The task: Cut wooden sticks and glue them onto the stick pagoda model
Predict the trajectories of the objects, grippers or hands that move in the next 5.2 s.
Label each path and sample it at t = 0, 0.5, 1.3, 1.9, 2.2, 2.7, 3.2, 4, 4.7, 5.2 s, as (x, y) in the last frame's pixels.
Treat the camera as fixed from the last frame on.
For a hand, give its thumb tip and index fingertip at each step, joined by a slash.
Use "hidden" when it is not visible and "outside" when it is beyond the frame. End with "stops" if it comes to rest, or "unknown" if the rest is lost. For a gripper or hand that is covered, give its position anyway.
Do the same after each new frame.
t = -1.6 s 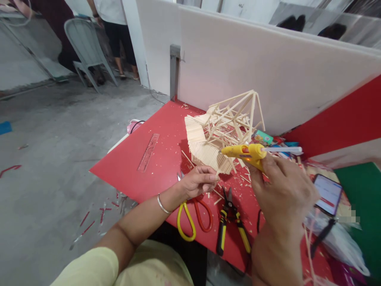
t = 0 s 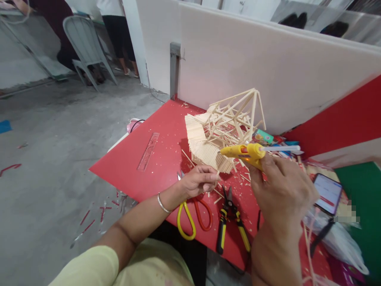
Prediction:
yellow hot glue gun: (245, 153) (245, 153) (238, 155) (227, 150) (225, 151) (225, 154) (219, 158) (225, 150) (253, 157) (247, 163)
short wooden stick piece: (217, 173) (217, 173) (217, 173) (217, 173) (217, 173) (217, 173) (217, 173) (218, 173) (220, 175) (222, 180)
left hand: (217, 178)/(214, 180) (217, 178)/(214, 180) (216, 177)/(215, 180) (216, 177)/(216, 179) (216, 177)/(216, 179) (217, 178)/(216, 179) (216, 178)/(215, 179) (217, 178)/(216, 179) (220, 180)/(217, 182) (223, 183)/(221, 186)
right hand: (256, 165)/(259, 154) (255, 165)/(258, 152) (246, 163)/(250, 156) (233, 159)/(239, 152) (232, 161)/(237, 154) (232, 164)/(235, 157) (227, 167)/(229, 158) (231, 161)/(237, 147) (259, 171)/(269, 159) (256, 175)/(263, 163)

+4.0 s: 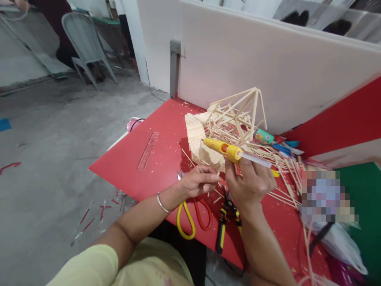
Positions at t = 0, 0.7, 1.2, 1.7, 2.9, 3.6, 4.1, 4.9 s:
yellow hot glue gun: (225, 149) (254, 157) (247, 163) (235, 163) (235, 159) (228, 153) (252, 158) (308, 219)
short wooden stick piece: (218, 173) (220, 175) (223, 180) (224, 181) (224, 181) (223, 180) (223, 181) (228, 186)
left hand: (217, 178)/(216, 179) (220, 180)/(217, 182) (223, 183)/(221, 185) (224, 185)/(221, 187) (224, 185)/(222, 187) (224, 184)/(222, 186) (223, 185)/(221, 186) (228, 190)/(220, 192)
right hand: (231, 161)/(237, 146) (260, 171)/(270, 159) (256, 175)/(263, 163) (245, 173)/(249, 162) (241, 168)/(247, 158) (235, 166)/(238, 153) (259, 173)/(267, 160) (298, 230)/(300, 229)

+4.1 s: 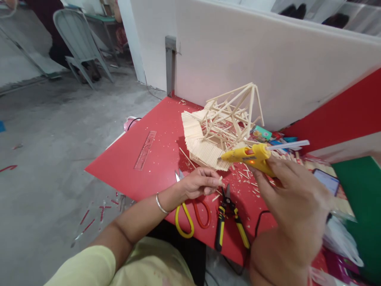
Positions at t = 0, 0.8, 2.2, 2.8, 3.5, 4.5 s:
yellow hot glue gun: (249, 155) (304, 213) (269, 168) (271, 168) (269, 169) (273, 169)
short wooden stick piece: (220, 179) (226, 184) (228, 173) stops
left hand: (221, 183)/(219, 185) (225, 188)/(217, 190) (229, 179)/(215, 184) stops
right hand: (256, 171)/(265, 157) (296, 226)/(298, 225) (275, 182)/(292, 176) (274, 183)/(291, 175) (274, 186)/(288, 178) (279, 186)/(290, 178)

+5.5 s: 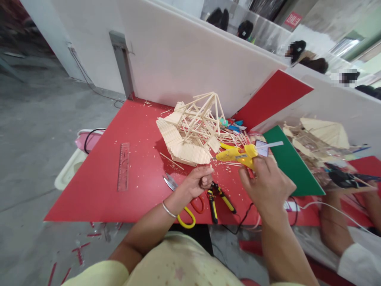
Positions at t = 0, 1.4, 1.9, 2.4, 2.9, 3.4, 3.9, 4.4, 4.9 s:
yellow hot glue gun: (240, 156) (240, 186) stops
short wooden stick piece: (210, 166) (219, 177) (220, 177) (215, 170) (211, 162) stops
left hand: (212, 171)/(206, 176) (222, 181)/(220, 181) (219, 180)/(220, 184) (211, 167)/(212, 173) (206, 158)/(207, 164) (205, 160)/(207, 165) stops
right hand: (245, 166)/(251, 159) (224, 183)/(220, 177) (224, 185)/(220, 179) (219, 175)/(218, 172) (215, 167)/(214, 165) stops

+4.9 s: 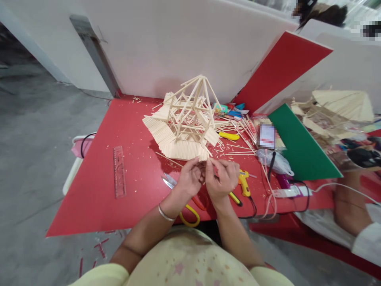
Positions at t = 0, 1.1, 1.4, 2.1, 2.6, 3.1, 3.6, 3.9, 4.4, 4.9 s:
right hand: (210, 163)/(212, 160) (220, 161)/(212, 157) (217, 160)/(209, 158) (214, 160)/(208, 158) (214, 161)/(208, 158) (214, 161)/(207, 157) (214, 161)/(206, 158) (214, 161)/(208, 156) stops

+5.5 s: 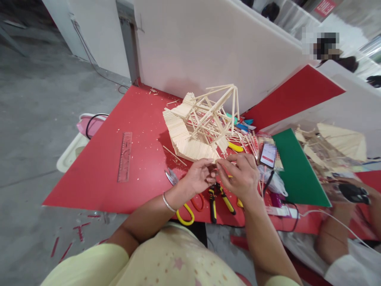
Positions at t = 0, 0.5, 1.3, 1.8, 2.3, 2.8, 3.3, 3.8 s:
left hand: (212, 163)/(214, 163) (211, 161)/(214, 163) (211, 162)/(217, 163) (203, 179)/(198, 181) (212, 184)/(206, 184) (218, 180)/(213, 181) (222, 179)/(216, 181) (221, 179)/(216, 180)
right hand: (221, 167)/(219, 161) (221, 167)/(219, 161) (234, 169)/(234, 163) (229, 187)/(225, 185) (240, 171)/(237, 168) (237, 162)/(234, 160) (235, 171)/(234, 170) (225, 165)/(224, 165)

